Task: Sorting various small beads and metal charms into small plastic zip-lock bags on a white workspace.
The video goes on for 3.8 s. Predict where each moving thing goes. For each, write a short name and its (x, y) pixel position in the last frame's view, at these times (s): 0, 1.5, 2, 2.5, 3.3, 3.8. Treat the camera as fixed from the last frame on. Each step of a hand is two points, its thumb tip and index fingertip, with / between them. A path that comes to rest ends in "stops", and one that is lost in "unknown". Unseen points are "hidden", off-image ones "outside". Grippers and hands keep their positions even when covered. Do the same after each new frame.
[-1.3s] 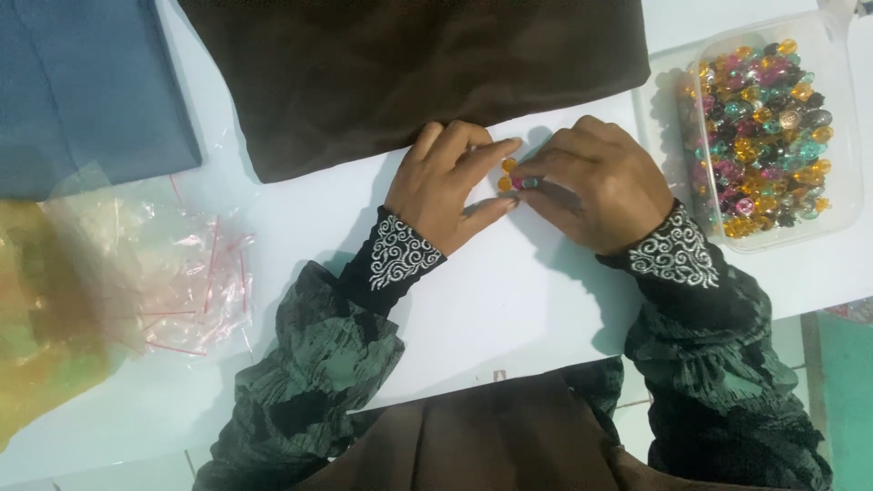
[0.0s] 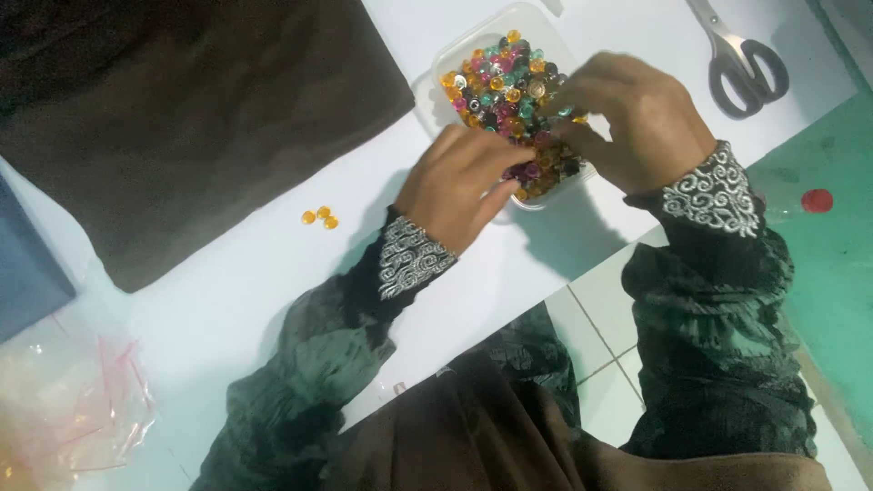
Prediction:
left hand: (510, 180)/(525, 151) (535, 126)/(542, 110) (542, 108)/(556, 95) (543, 97)/(552, 80) (431, 154)/(434, 140) (277, 226)/(280, 216)
right hand: (547, 126)/(545, 111) (559, 136)/(555, 127) (580, 121)/(568, 99) (578, 109)/(571, 93) (499, 172)/(495, 155) (315, 206)/(309, 207)

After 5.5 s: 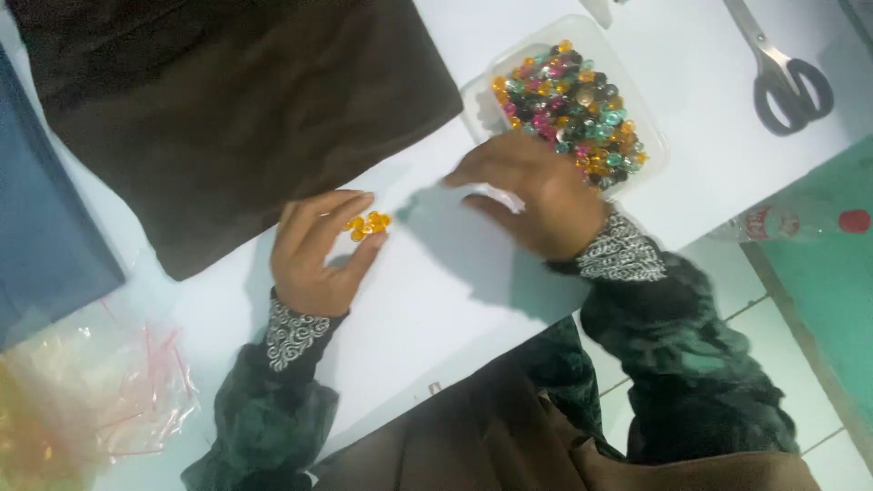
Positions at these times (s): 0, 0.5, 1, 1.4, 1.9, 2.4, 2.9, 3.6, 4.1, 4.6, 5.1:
left hand: (388, 231)/(375, 198) (578, 185)/(592, 191) (575, 179)/(578, 167) (588, 154)/(600, 147) (587, 148)/(615, 116) (585, 130)/(610, 105) (582, 122)/(607, 95) (555, 159)/(545, 160) (561, 152)/(545, 160) (549, 156)/(544, 147) (351, 223)/(347, 214)
right hand: (462, 195)/(450, 183) (630, 133)/(616, 130) (605, 135)/(606, 138) (624, 139)/(620, 128) (632, 141)/(629, 127) (618, 150)/(616, 140) (591, 169)/(583, 166) (585, 171)/(578, 162) (580, 157)/(581, 155) (610, 143)/(602, 147) (479, 207)/(474, 206)

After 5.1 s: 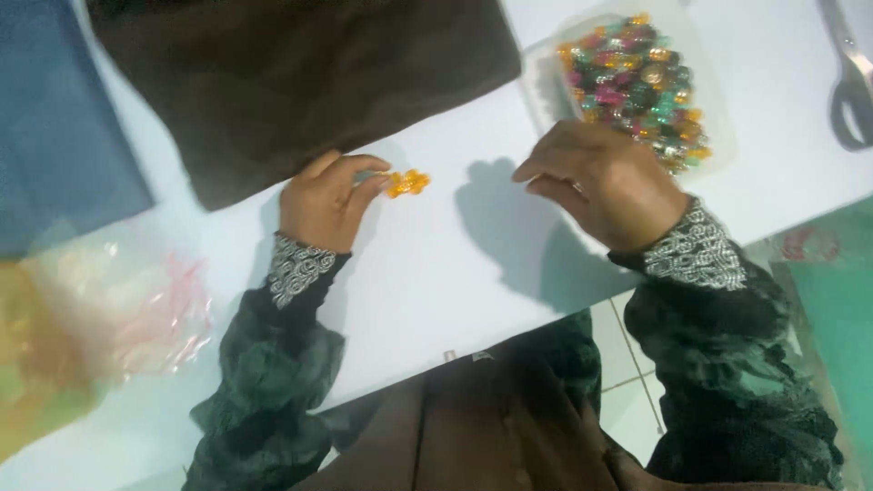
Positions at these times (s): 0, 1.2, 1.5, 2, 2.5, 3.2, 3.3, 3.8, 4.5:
pink bead: hidden (361, 202) (361, 202) (361, 201) (369, 221) hidden hidden hidden hidden
left hand: (389, 178)/(385, 169) (366, 228)/(347, 168) (350, 238)/(334, 176) (363, 229)/(348, 167) (363, 228)/(352, 169) (427, 208)/(405, 142) (419, 198)/(411, 153) (391, 217)/(374, 158) (392, 220)/(374, 158)
right hand: (526, 179)/(521, 177) (411, 165)/(391, 150) (411, 195)/(385, 157) (364, 208)/(355, 189) (368, 217)/(368, 209) (620, 102)/(615, 93) (520, 137)/(515, 126) (399, 196)/(387, 181) (382, 202)/(386, 176)

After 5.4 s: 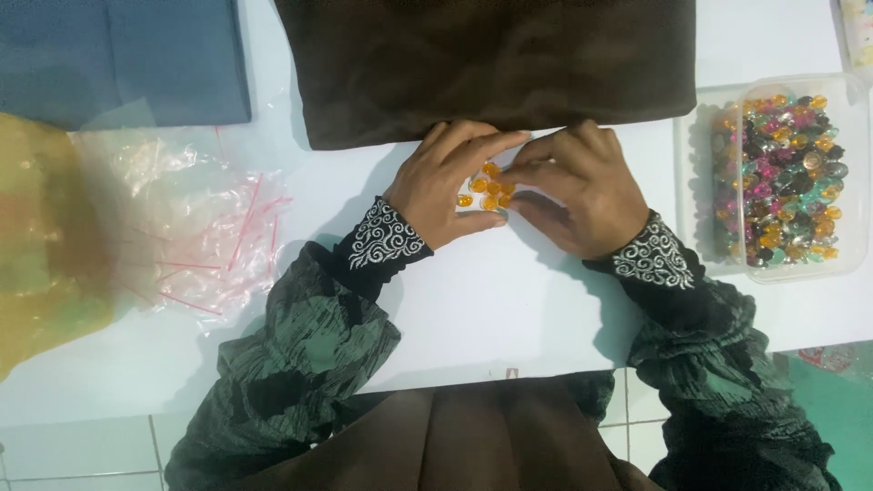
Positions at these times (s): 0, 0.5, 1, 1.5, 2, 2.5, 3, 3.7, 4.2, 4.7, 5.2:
bunch of orange beads: (488, 190) (480, 192) (474, 198) (468, 197) (468, 197) (468, 197) (519, 188) (538, 176) stops
left hand: (505, 221)/(521, 144) (493, 225)/(511, 142) (490, 228)/(510, 139) (481, 233)/(506, 138) (470, 230)/(499, 154) (473, 206)/(499, 166) (500, 203)/(513, 148) (590, 217)/(590, 154) (763, 224)/(783, 190) (699, 209)/(716, 168) (268, 174)/(256, 123)
right hand: (511, 195)/(505, 178) (531, 177)/(530, 175) (494, 200)/(488, 185) (516, 185)/(514, 179) (498, 202)/(497, 194) (596, 145)/(574, 140) (542, 180)/(530, 166) (630, 218)/(638, 204) (867, 205)/(868, 160) (780, 197)/(796, 169) (636, 184)/(634, 176)

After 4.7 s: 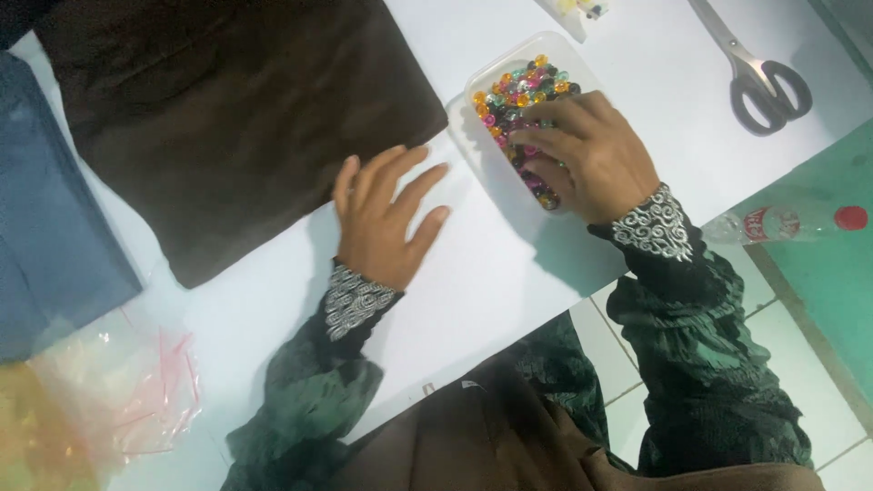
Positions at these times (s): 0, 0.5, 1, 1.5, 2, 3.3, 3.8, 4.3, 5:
small clear zip-lock bag: hidden hidden hidden (91, 358) (85, 361) (248, 278) (262, 277) (253, 290) (245, 284)
left hand: (440, 206)/(440, 170) (113, 340)/(92, 310) (62, 400)/(38, 365) (59, 394)/(52, 359) (39, 413)/(37, 369) (264, 281)/(252, 279) (255, 280)/(258, 273) (261, 278)/(247, 288) (275, 272)/(236, 255)
right hand: (528, 156)/(517, 134) (379, 214)/(373, 210) (162, 347)/(128, 344) (127, 344)/(116, 350) (121, 338)/(119, 341) (261, 271)/(238, 263) (274, 267)/(253, 253) (261, 277)/(259, 278) (253, 296)/(257, 296)

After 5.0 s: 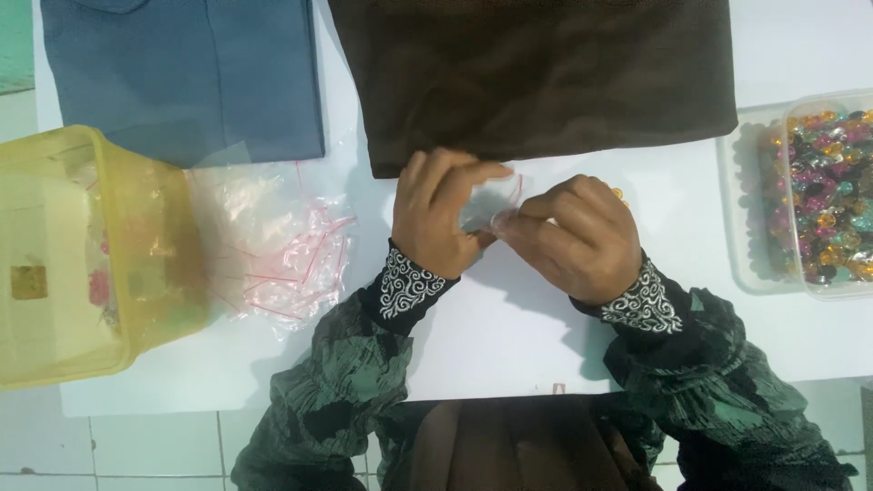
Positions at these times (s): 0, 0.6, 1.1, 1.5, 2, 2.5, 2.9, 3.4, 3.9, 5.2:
small clear zip-lock bag: (494, 205) (483, 205) (495, 187) (506, 168) (498, 178) (481, 211) (480, 201) (483, 205) (513, 199) (514, 202)
bunch of orange beads: (618, 195) (618, 195) (618, 195) (618, 195) (618, 195) (618, 195) (618, 195) (618, 195) (618, 195) (587, 200)
left hand: (518, 205)/(504, 171) (512, 220)/(499, 173) (490, 207)/(483, 168) (494, 202)/(477, 148) (520, 230)/(477, 113) (509, 191)/(497, 169) (503, 189)/(495, 166) (500, 184)/(501, 170) (553, 206)/(545, 176) (559, 214)/(553, 182)
right hand: (502, 222)/(506, 225) (507, 220)/(506, 220) (520, 206)/(516, 207) (547, 187)/(529, 184) (516, 220)/(502, 176) (487, 264)/(482, 202) (489, 276)/(477, 197) (493, 278)/(476, 214) (609, 222)/(602, 175) (606, 205)/(606, 179)

